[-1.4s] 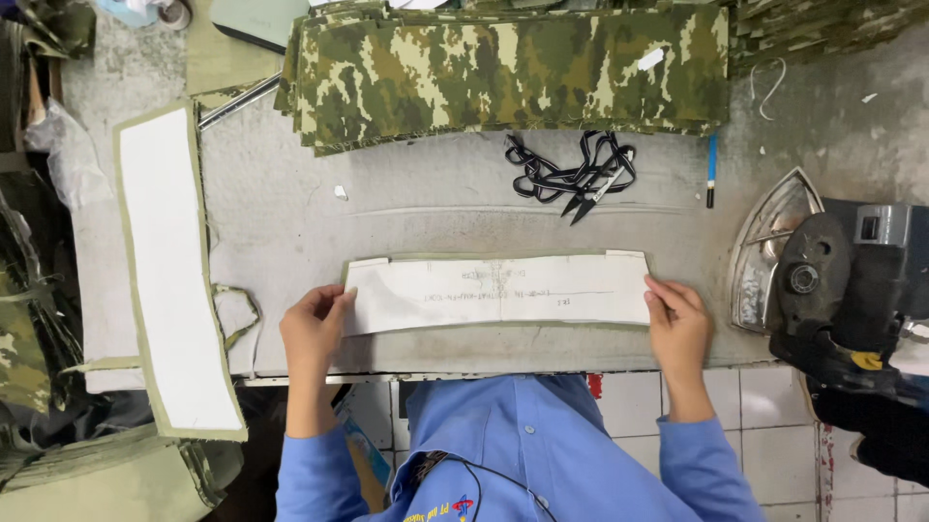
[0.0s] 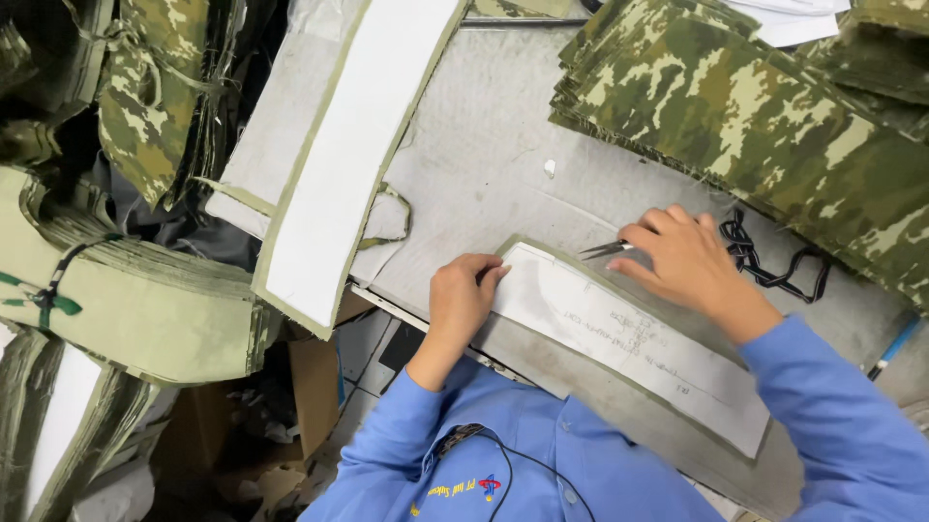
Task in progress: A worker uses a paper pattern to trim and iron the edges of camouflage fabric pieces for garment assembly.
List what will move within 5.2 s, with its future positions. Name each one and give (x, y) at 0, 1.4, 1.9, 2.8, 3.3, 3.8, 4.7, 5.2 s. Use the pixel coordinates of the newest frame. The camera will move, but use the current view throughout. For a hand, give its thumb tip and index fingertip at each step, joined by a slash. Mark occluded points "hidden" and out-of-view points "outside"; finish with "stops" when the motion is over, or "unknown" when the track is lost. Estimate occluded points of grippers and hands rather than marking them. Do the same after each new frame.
white paper pattern: (627, 336) (624, 336) (616, 333) (630, 332) (644, 335) (629, 332) (617, 334) (580, 316)
black thread snips with cord: (617, 245) (768, 327) (771, 338) (777, 338) (781, 338) (799, 312) stops
steam iron: (892, 476) (892, 476) (892, 476) (892, 476) (892, 476) outside (716, 360) (673, 334)
white-backed camouflage fabric piece: (627, 339) (612, 338) (590, 331) (597, 331) (607, 333) (600, 329) (603, 331) (580, 316)
left hand: (501, 267)/(500, 260) (624, 325)/(601, 281) (724, 342)/(727, 347) (731, 350)/(733, 351) (742, 365)/(740, 365) (730, 372)/(737, 366) (592, 295)/(604, 291) (562, 270)/(554, 265)
right hand: (616, 261)/(628, 240) (741, 349)/(766, 321) (748, 359)/(769, 330) (751, 360)/(768, 329) (761, 353)/(775, 319) outside (717, 367)/(713, 317) (680, 344)/(680, 294)

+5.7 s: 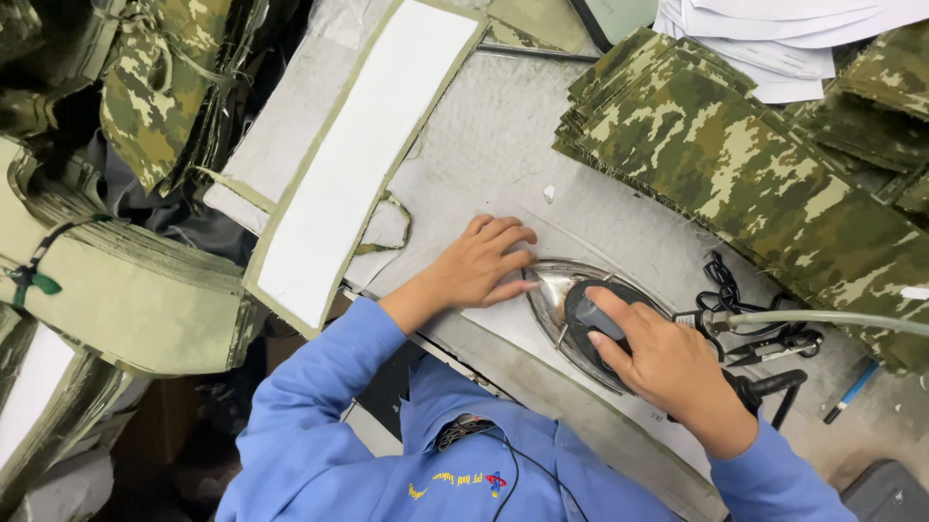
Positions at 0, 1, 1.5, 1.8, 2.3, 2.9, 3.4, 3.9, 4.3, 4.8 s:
white paper pattern: (534, 322) (754, 472) (655, 395) (740, 335) (688, 277) stops
steam iron: (610, 322) (783, 466) outside stops
white-backed camouflage fabric piece: (534, 325) (608, 366) (608, 366) (608, 366) (608, 366) (618, 362) (850, 414) (810, 221) (791, 217) (791, 217)
white-backed camouflage fabric piece: (356, 157) (356, 157) (356, 157) (356, 157) (356, 157) (356, 157) (356, 157) (356, 157) (352, 148) (456, 241)
left hand: (536, 287)/(529, 263) outside unknown

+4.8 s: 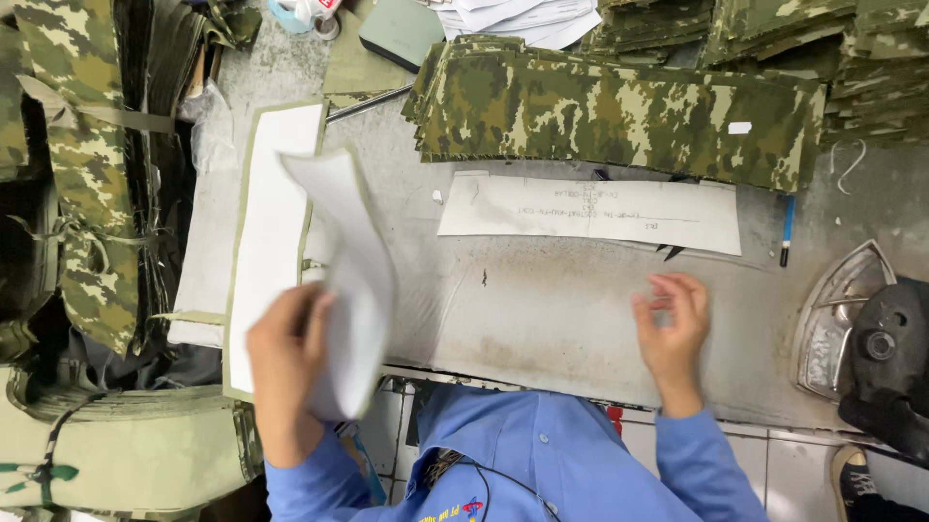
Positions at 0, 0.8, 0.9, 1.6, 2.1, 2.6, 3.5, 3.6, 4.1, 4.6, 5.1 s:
white-backed camouflage fabric piece: (353, 268) (571, 317) (622, 328) (669, 298) (666, 274) (669, 272) (663, 292) (661, 286) (634, 297) (561, 316) (551, 308)
small white sticker: hidden hidden hidden (655, 274) (664, 263) (668, 260) (714, 267) (770, 266) hidden hidden hidden
left hand: (329, 303)/(326, 298) (483, 287)/(498, 270) (571, 308)/(581, 294) (645, 279)/(648, 277) (668, 281)/(671, 276) (665, 276)/(668, 274) (649, 280)/(651, 273) (620, 277)/(620, 268) (593, 274)/(594, 267) (425, 285)/(443, 276) (421, 264)/(402, 246)
right hand: (638, 301)/(653, 282) (660, 321)/(675, 301) (620, 363)/(639, 306) (718, 292)/(749, 268) (670, 272)/(670, 270) (668, 265)/(667, 265) (723, 270)/(719, 273) (770, 270)/(766, 274) (615, 314)/(623, 290) (697, 334)/(724, 319) (737, 321)/(737, 311)

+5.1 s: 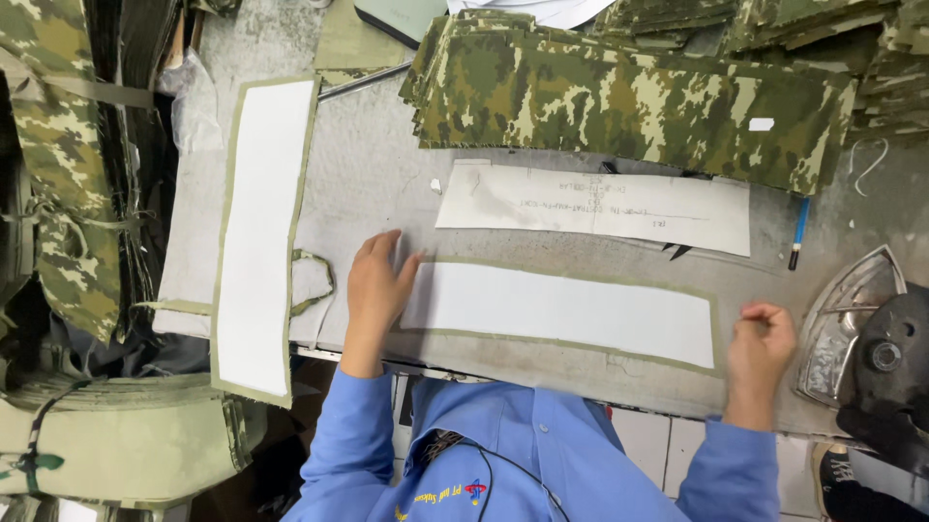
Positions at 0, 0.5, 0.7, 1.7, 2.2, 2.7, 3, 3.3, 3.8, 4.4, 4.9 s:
white paper pattern: (594, 203) (593, 206) (573, 273) (563, 310) (552, 305) (540, 299) (540, 297) (546, 298) (544, 305) stops
black thread snips with cord: (678, 249) (678, 249) (678, 249) (701, 228) (565, 236) (456, 229) (457, 230) (467, 226) (683, 252) (675, 257) (677, 258)
left hand: (420, 256)/(400, 236) (447, 193)/(442, 188) (412, 254)/(407, 241) (420, 296)/(412, 288) (413, 292)/(411, 286) (429, 298)/(433, 282) (431, 298)/(437, 281) (434, 298)/(437, 281) (573, 284)/(559, 262) (639, 280)/(643, 281) (650, 278)/(647, 278)
right hand: (744, 322)/(745, 312) (738, 227)/(763, 220) (735, 301)/(744, 286) (717, 249)/(696, 228) (570, 249)/(567, 232) (448, 255)/(464, 224) (450, 254)/(462, 222) (461, 250)/(472, 219) (671, 275)/(684, 241) (666, 278)/(672, 244) (669, 282)/(674, 247)

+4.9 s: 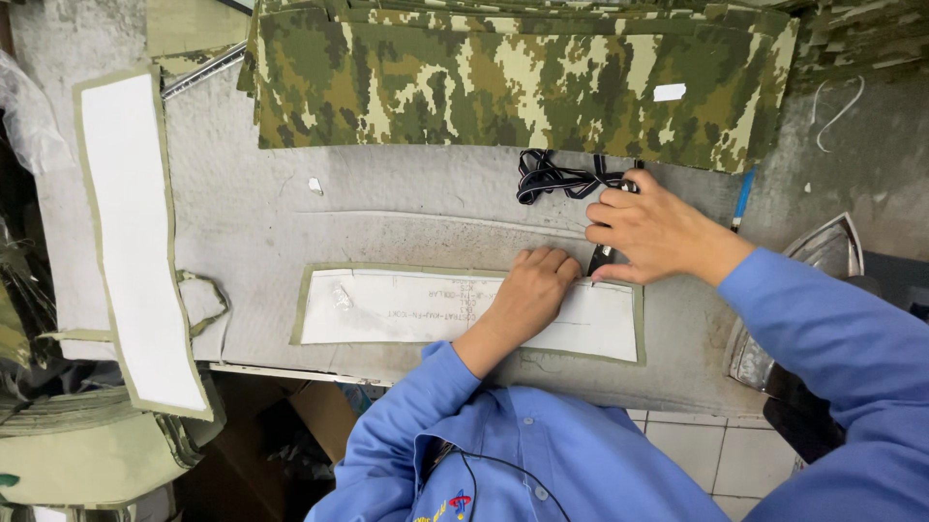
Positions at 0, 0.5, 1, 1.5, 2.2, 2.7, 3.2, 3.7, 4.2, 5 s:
white paper pattern: (469, 309) (468, 310) (472, 306) (465, 299) (433, 307) (397, 317) (416, 307) (481, 312) (487, 283) (493, 191)
black thread snips with cord: (605, 249) (603, 249) (606, 207) (606, 207) (606, 207) (606, 207) (606, 207) (606, 207) (606, 207) hidden
steam iron: (806, 312) (806, 312) (727, 316) (655, 319) (501, 279) (436, 274) (514, 322) (825, 341) stops
white-backed camouflage fabric piece: (469, 312) (468, 313) (471, 309) (463, 303) (423, 314) (385, 324) (404, 316) (463, 331) (471, 349) (599, 270)
left hand: (574, 274)/(572, 274) (572, 281)/(571, 282) (566, 300)/(576, 288) (520, 298)/(534, 284) (359, 291)/(370, 281) (314, 306)/(315, 295) (347, 314)/(343, 290) (317, 315)/(307, 303) (276, 319)/(277, 309) (384, 292)/(394, 269)

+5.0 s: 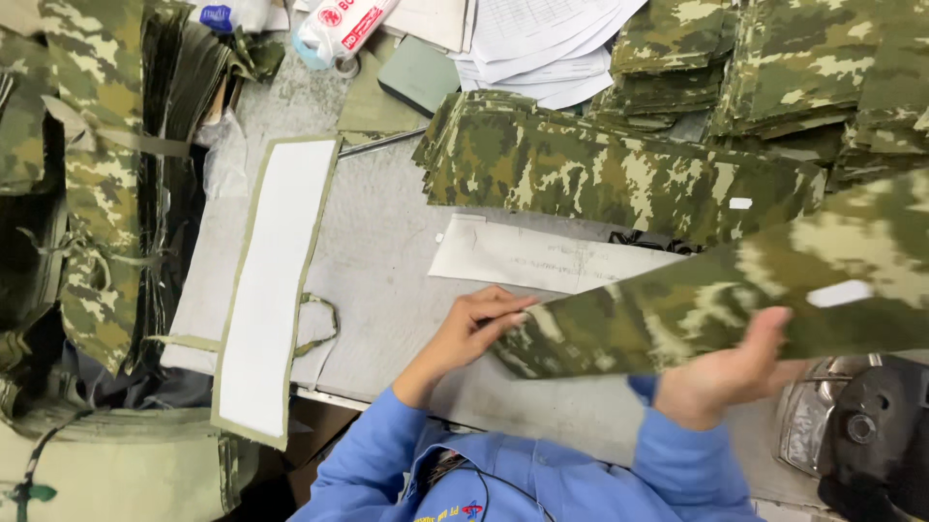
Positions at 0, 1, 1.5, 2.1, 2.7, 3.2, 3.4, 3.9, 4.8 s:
white-backed camouflage fabric piece: (718, 302) (625, 179) stops
white-backed camouflage fabric piece: (270, 287) (277, 263) (342, 274) (556, 361) (665, 387) (698, 353) (686, 350) (680, 346) (665, 346)
small white sticker: (839, 293) (733, 200) stops
small white sticker: hidden hidden hidden hidden (626, 351) (695, 340) (687, 337) (678, 333) (674, 345)
left hand: (520, 315)/(532, 297) (277, 307)/(239, 319) (364, 333)/(343, 311) (465, 323)/(461, 307) (626, 370)/(629, 352) (676, 361)/(687, 350) (673, 356)/(679, 348) (668, 350)/(675, 344) (624, 341)/(620, 331)
right hand: (758, 291)/(820, 292) (641, 338)/(651, 326) (613, 369)/(628, 349) (653, 361)/(685, 335) (693, 402)/(717, 383) (683, 354)/(702, 339) (688, 339)/(686, 335) (683, 338)/(680, 341) (669, 349)/(675, 347)

